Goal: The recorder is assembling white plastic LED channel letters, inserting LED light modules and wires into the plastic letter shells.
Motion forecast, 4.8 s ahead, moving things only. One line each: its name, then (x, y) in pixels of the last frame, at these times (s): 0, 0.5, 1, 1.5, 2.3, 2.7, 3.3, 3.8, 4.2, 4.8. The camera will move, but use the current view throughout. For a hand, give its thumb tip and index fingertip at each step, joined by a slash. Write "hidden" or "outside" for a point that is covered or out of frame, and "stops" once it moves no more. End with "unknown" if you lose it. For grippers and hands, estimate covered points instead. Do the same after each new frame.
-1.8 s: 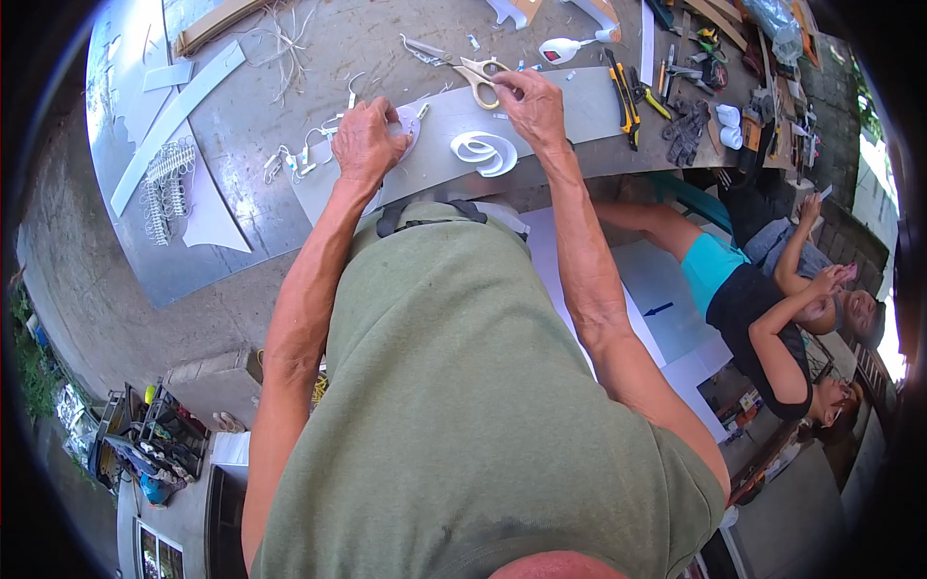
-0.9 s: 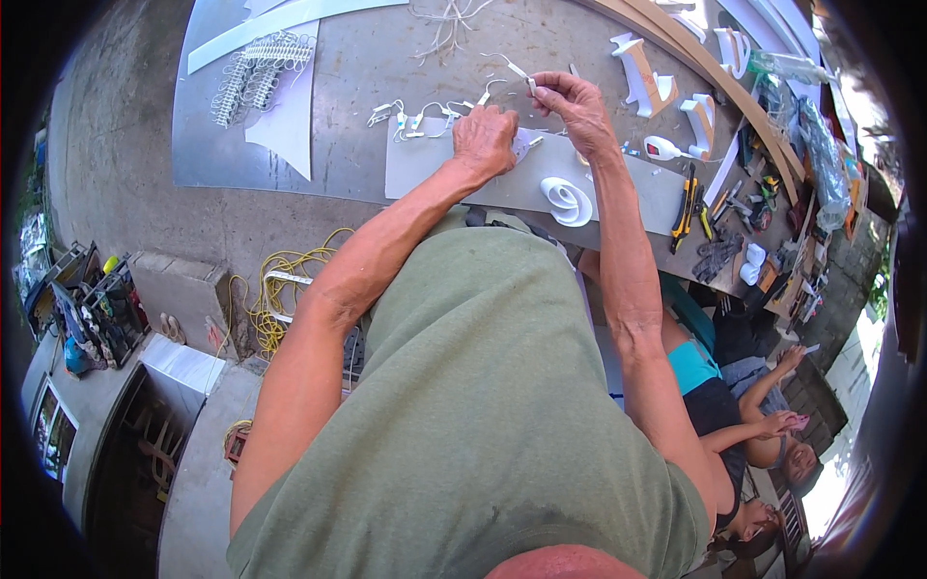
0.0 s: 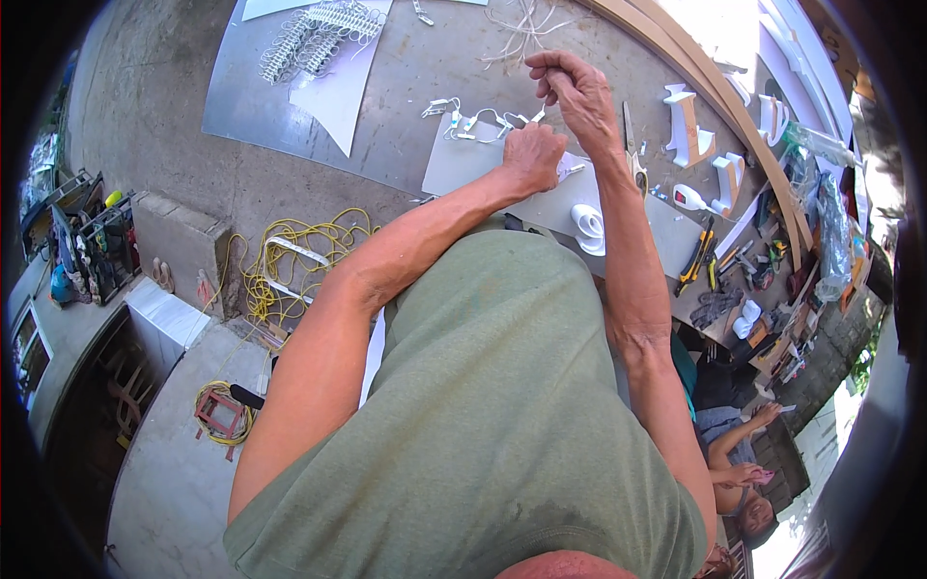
round white plastic letter piece with LED wiring: (569, 165) (551, 164) (546, 164) stops
left hand: (550, 168)/(551, 157) (544, 173)/(543, 149) (542, 171)/(541, 142) (544, 168)/(543, 141) stops
right hand: (540, 74)/(526, 66) (598, 172)/(601, 164) (567, 154)/(579, 154) (563, 155)/(566, 142) (556, 154)/(563, 151) (562, 157)/(568, 153) (561, 161)/(565, 158) (563, 160)/(566, 158) (558, 153)/(563, 153) (556, 154)/(564, 158)

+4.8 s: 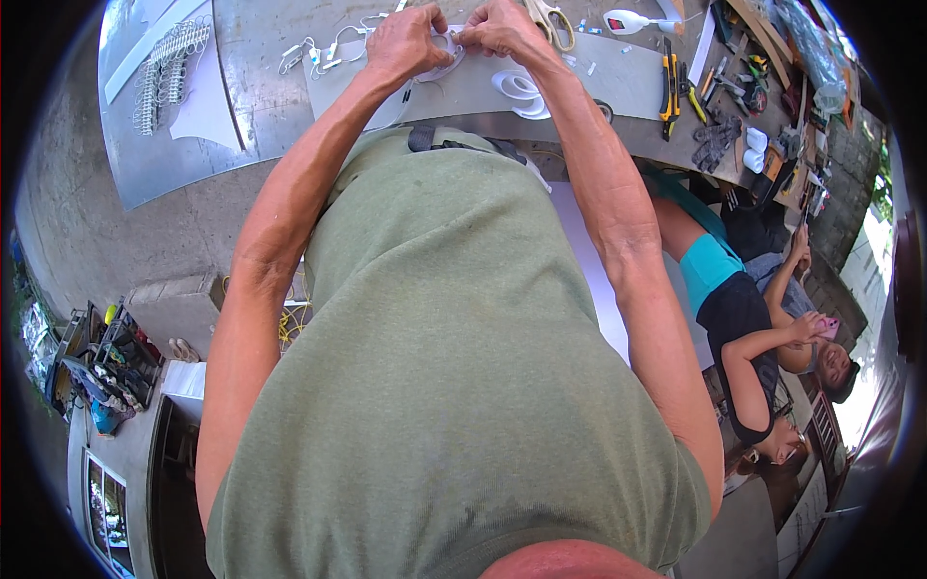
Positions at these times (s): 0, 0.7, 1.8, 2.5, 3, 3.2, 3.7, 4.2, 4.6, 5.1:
left hand: (446, 57)/(437, 29) (446, 63)/(436, 33) (421, 41)/(429, 27) (441, 36)/(435, 20) stops

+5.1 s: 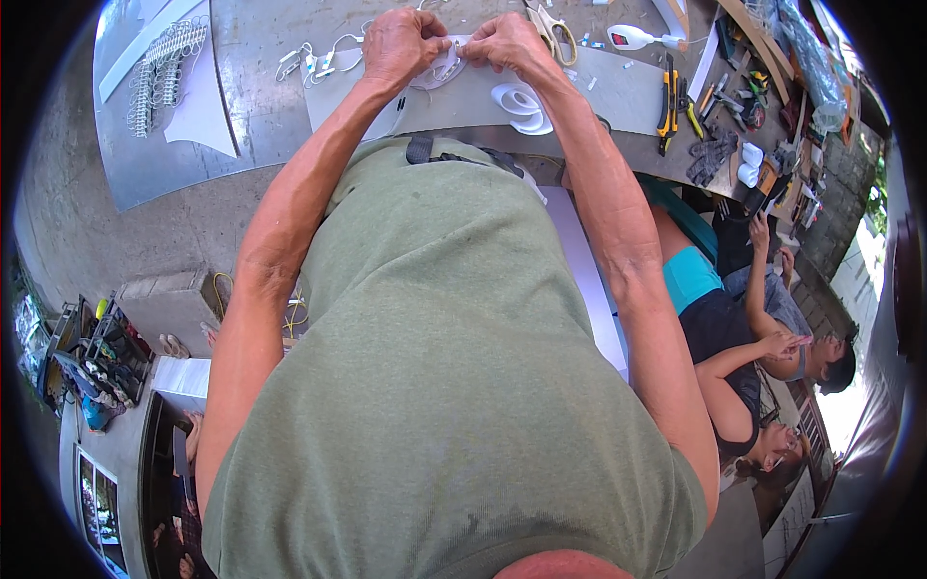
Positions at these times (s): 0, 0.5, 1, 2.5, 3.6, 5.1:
left hand: (444, 44)/(437, 31) (453, 46)/(440, 32) (450, 45)/(439, 30) (423, 44)/(437, 32) (447, 48)/(446, 31) (449, 50)/(449, 35)
right hand: (460, 54)/(469, 52) (457, 56)/(467, 53) (459, 53)/(468, 54) (458, 49)/(460, 40) (459, 47)/(456, 36) (467, 53)/(465, 38)

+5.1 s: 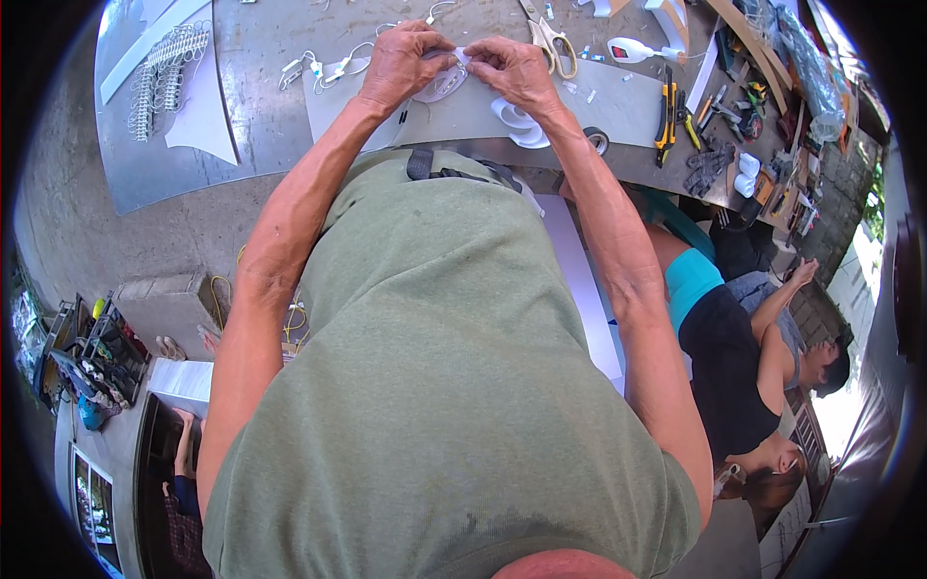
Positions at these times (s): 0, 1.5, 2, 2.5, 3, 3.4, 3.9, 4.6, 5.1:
left hand: (450, 61)/(450, 46) (451, 61)/(452, 46) (451, 59)/(451, 45) (452, 60)/(452, 46) (434, 63)/(445, 49) (445, 89)/(461, 65) (448, 90)/(457, 62) (454, 86)/(456, 63) (430, 84)/(450, 62)
right hand: (468, 65)/(466, 49) (460, 63)/(466, 58) (465, 61)/(468, 56) (464, 58)/(467, 57) (466, 61)/(475, 61) (466, 62)/(474, 61) (464, 62)/(473, 61) (534, 44)/(535, 46) (608, 71)/(635, 63)

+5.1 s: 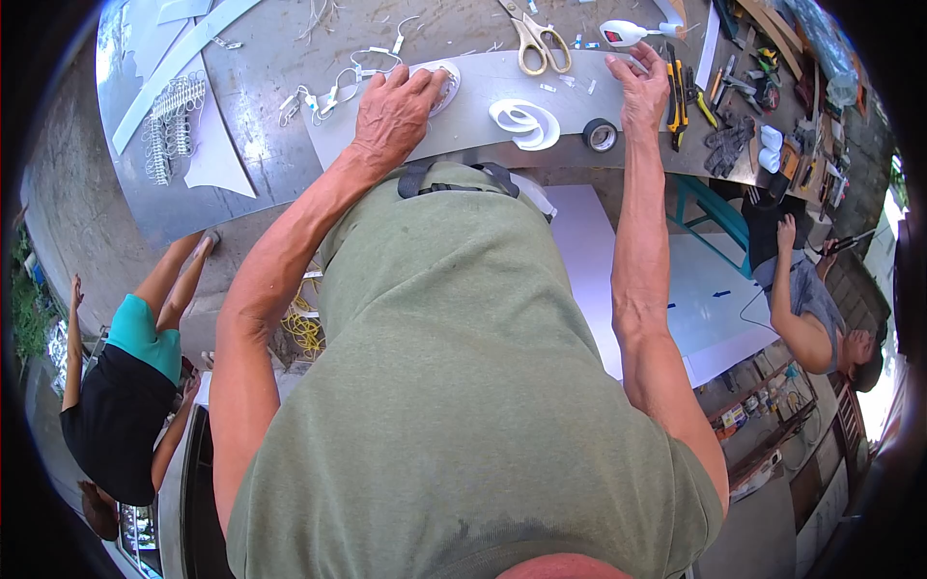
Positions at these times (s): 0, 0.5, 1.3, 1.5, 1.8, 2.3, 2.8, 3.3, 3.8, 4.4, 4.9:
white glue bottle with long thin nozzle: (623, 33) (623, 33) (579, 110) (599, 90) (601, 90) (574, 107) (568, 105) (569, 107) (568, 106) (569, 115) (595, 107)
left hand: (427, 97)/(443, 73) (410, 104)/(442, 72) stops
right hand: (609, 57)/(637, 45) (611, 41)/(623, 30) (570, 121)/(577, 98) (586, 104)/(593, 80) (592, 100)/(600, 77) (567, 117)/(575, 96) (558, 114)/(568, 93) (561, 117)/(569, 95) (560, 117)/(569, 95) (563, 124)/(570, 101) (584, 116)/(588, 97)

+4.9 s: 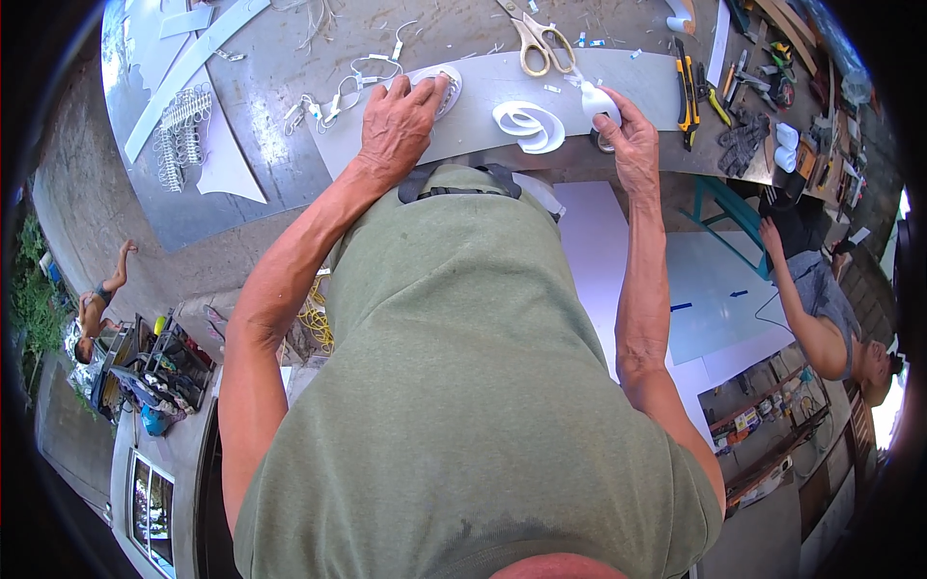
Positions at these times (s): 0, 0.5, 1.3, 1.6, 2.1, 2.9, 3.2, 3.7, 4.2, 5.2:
white glue bottle with long thin nozzle: (600, 107) (645, 40) (628, 20) stops
left hand: (420, 108)/(445, 76) (417, 105)/(442, 75) (422, 109)/(444, 81) (424, 104)/(448, 74) (427, 106)/(450, 75) (426, 102)/(448, 73) (430, 76)/(425, 53) (450, 71)/(434, 55) (450, 69)/(435, 52) (443, 67)/(438, 55)
right hand: (590, 116)/(595, 96) (632, 42)/(648, 34) (541, 57)/(541, 49) (484, 58)/(483, 51) (468, 67)/(470, 57) (461, 76)/(469, 65) stops

